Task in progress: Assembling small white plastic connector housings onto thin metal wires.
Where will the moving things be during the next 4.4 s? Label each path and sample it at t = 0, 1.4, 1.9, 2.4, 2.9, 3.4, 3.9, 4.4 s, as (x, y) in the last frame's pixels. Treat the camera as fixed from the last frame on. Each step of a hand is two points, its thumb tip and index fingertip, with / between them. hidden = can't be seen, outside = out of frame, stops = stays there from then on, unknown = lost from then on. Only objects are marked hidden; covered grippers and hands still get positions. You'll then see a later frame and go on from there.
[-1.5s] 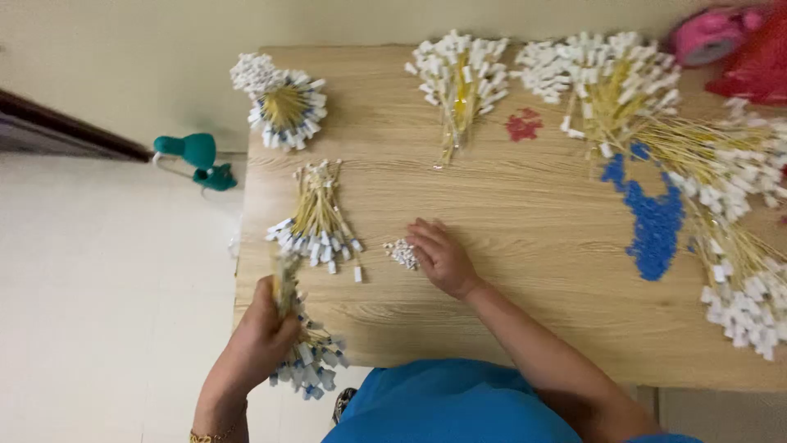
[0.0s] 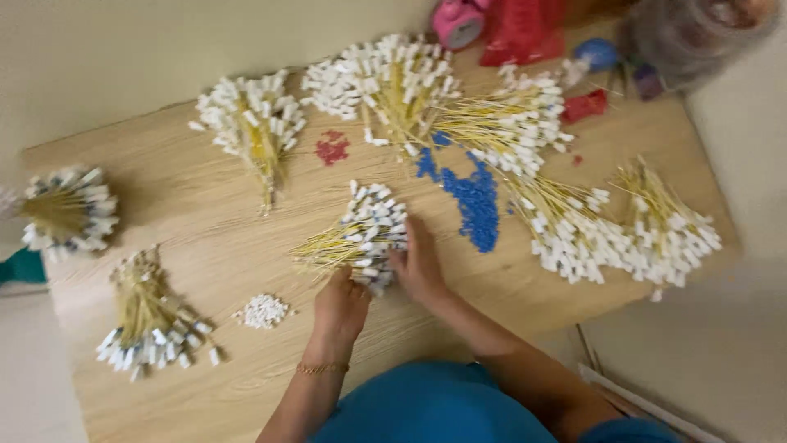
bundle of yellow wires with white and blue ends: (362, 237) (361, 208) stops
yellow wire with white cap: hidden hidden hidden (365, 245) (357, 278) (394, 298) (381, 303) (377, 300)
left hand: (345, 268)/(357, 258) (369, 295)/(369, 279) (350, 262)/(342, 246) (373, 304)/(372, 286) (355, 291)/(353, 267) (348, 319)/(353, 315) (353, 322)/(359, 314) (347, 311)/(356, 300)
right hand: (392, 247)/(409, 214) (405, 255)/(408, 231) (395, 254)/(395, 241) (373, 258)/(381, 245) (376, 280)/(381, 270) (448, 295)/(454, 290) (369, 318)/(367, 306) (365, 309)/(369, 304)

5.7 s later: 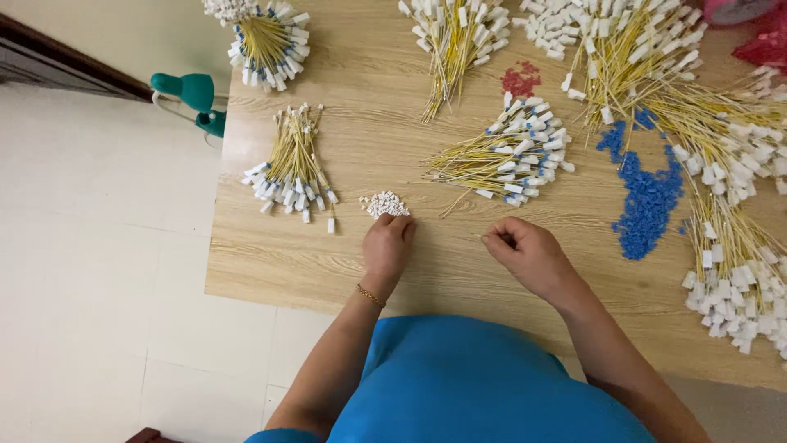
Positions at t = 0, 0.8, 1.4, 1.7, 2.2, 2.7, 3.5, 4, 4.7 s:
yellow wire with white cap: (502, 239) (524, 231) (524, 234) (523, 233) (522, 235) (523, 238) (471, 246) (478, 249) (493, 256)
yellow wire with white cap: hidden hidden hidden hidden hidden hidden hidden (468, 191) (523, 230)
small white connector housing: hidden (482, 224) (483, 229) (484, 229) (478, 226) (481, 230) hidden hidden (455, 259)
left hand: (412, 223)/(409, 221) (470, 224)/(484, 215) (468, 225)/(482, 222) (472, 229)/(485, 229) (464, 225)/(479, 220) (467, 228)/(479, 220) (444, 247)/(445, 247) (455, 238)/(454, 222) (482, 240)/(485, 240)
right hand: (487, 241)/(491, 243) (511, 234)/(514, 237) (508, 234)/(511, 237) (505, 236)/(510, 238) (503, 236)/(507, 238) (500, 240)/(508, 237) (482, 227)/(487, 226) (487, 202)/(495, 197) (590, 238)/(597, 233)

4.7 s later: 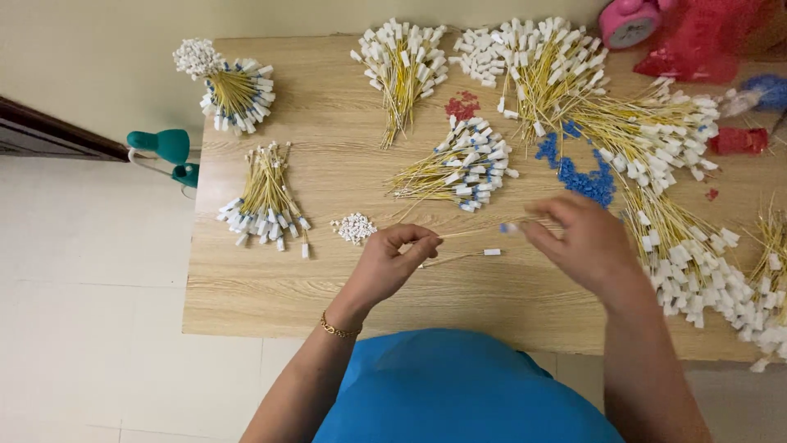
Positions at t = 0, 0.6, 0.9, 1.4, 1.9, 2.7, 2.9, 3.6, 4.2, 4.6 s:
yellow wire with white cap: (470, 231) (450, 231) (451, 230) (449, 232) (454, 248) (455, 247) (458, 243) stops
left hand: (435, 243)/(439, 243) (419, 237)/(428, 233) (423, 235)/(431, 232) (426, 234)/(433, 228) (429, 249)/(435, 251) (372, 248)/(367, 246) (386, 246)/(386, 246) (423, 246)/(433, 237) stops
right hand: (525, 231)/(533, 228) (456, 235)/(459, 237) (451, 236)/(452, 227) (447, 232)/(447, 231) (447, 252)/(451, 258) (446, 252)/(449, 255) (449, 248)/(451, 253) stops

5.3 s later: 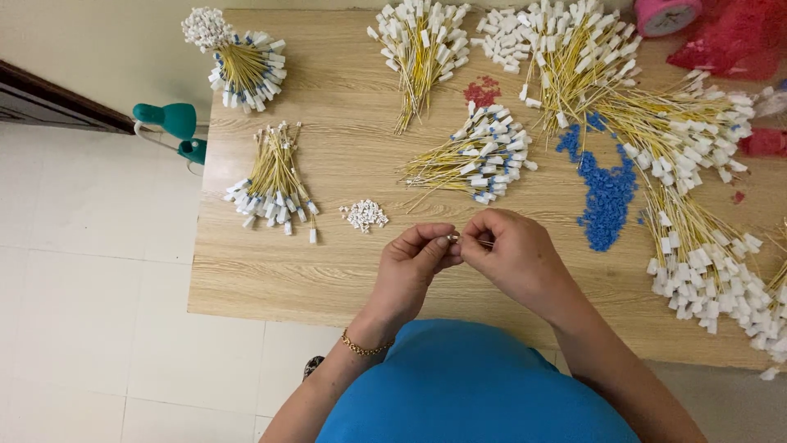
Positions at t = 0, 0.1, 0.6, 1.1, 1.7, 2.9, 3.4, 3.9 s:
yellow wire with white cap: (484, 241) (484, 241) (465, 247) stops
yellow wire with white cap: hidden hidden hidden (449, 174) (460, 210) (473, 225) (474, 226) (468, 244)
small white connector housing: (451, 237) (451, 239) (443, 253) (435, 266) stops
left hand: (442, 241)/(449, 231) (441, 242)/(449, 233) (434, 250)/(439, 246) (417, 253)/(418, 242) (460, 215)/(461, 201) (435, 224)/(446, 220) (440, 225)/(447, 223) (438, 248)/(441, 244)
right hand: (464, 241)/(473, 239) (464, 239)/(470, 238) (450, 247)/(455, 247) (464, 182)/(459, 170) (479, 221)/(478, 205) (464, 230)/(468, 230) (465, 227)/(467, 227) (459, 247)/(462, 247)

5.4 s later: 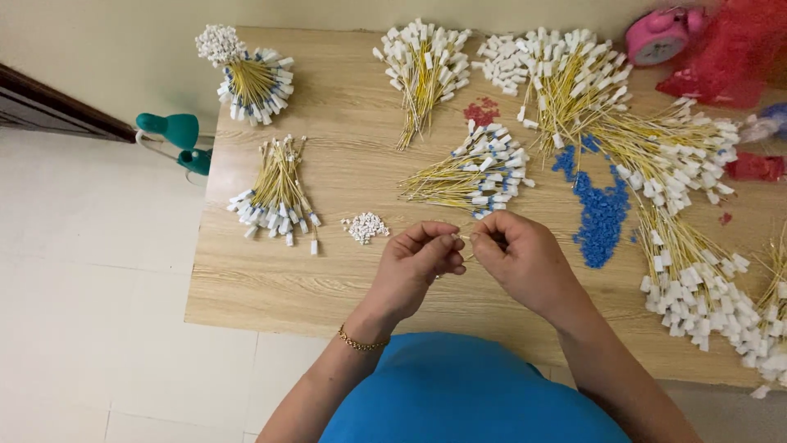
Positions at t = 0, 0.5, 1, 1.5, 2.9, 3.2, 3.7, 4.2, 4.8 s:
yellow wire with white cap: (492, 239) (492, 245) (492, 244) (493, 244) (457, 258) (468, 261) (468, 261) (468, 261) hidden
yellow wire with white cap: hidden hidden hidden hidden hidden hidden (463, 200) (491, 218) (472, 229)
left hand: (446, 239)/(452, 232) (443, 239)/(457, 232) (443, 240)/(454, 234) (441, 239)/(453, 233) (433, 265)/(437, 265) (421, 266)/(421, 260) (452, 221)/(447, 194) (465, 227)/(465, 223) (444, 237)/(454, 232)
right hand: (476, 241)/(477, 244) (477, 245)/(482, 244) (477, 247)/(482, 242) (477, 247)/(483, 241) (458, 258)/(462, 255) (479, 214)/(480, 203) (486, 204)/(489, 193) (539, 210)/(535, 207) (464, 234)/(466, 229)

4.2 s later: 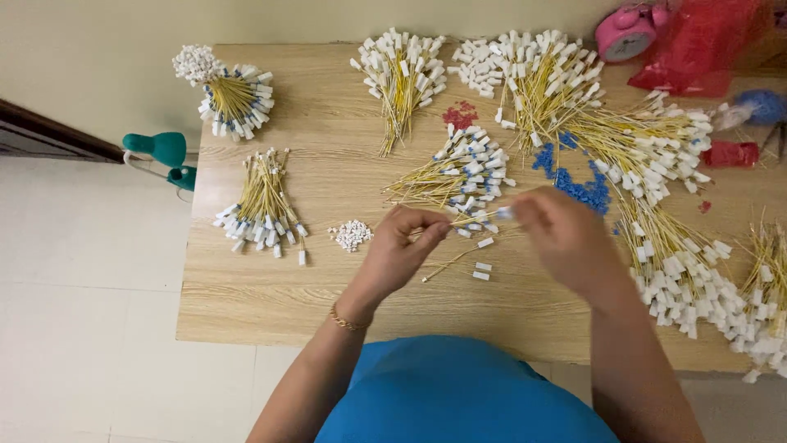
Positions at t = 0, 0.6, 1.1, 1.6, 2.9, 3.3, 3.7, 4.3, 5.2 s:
yellow wire with white cap: (469, 220) (451, 232) (454, 233) (455, 249) (454, 237) (469, 244) (473, 249) (469, 253) (451, 262)
small white connector housing: hidden hidden hidden hidden (411, 236) (432, 244) (435, 247) (437, 251) hidden
left hand: (444, 229)/(444, 226) (425, 240)/(435, 235) (424, 238)/(431, 232) (429, 251)/(432, 254) (407, 241)/(407, 232) (426, 252)/(432, 239) (426, 253)/(433, 240) (429, 254)/(436, 247) (425, 261)/(429, 257)
right hand: (513, 210)/(511, 207) (442, 237)/(444, 232) (447, 236)/(450, 238) (442, 253)/(444, 247) (437, 240)/(443, 249) (456, 244)/(456, 250) (453, 252)/(459, 254) (449, 258)/(457, 255) (437, 262)/(442, 264)

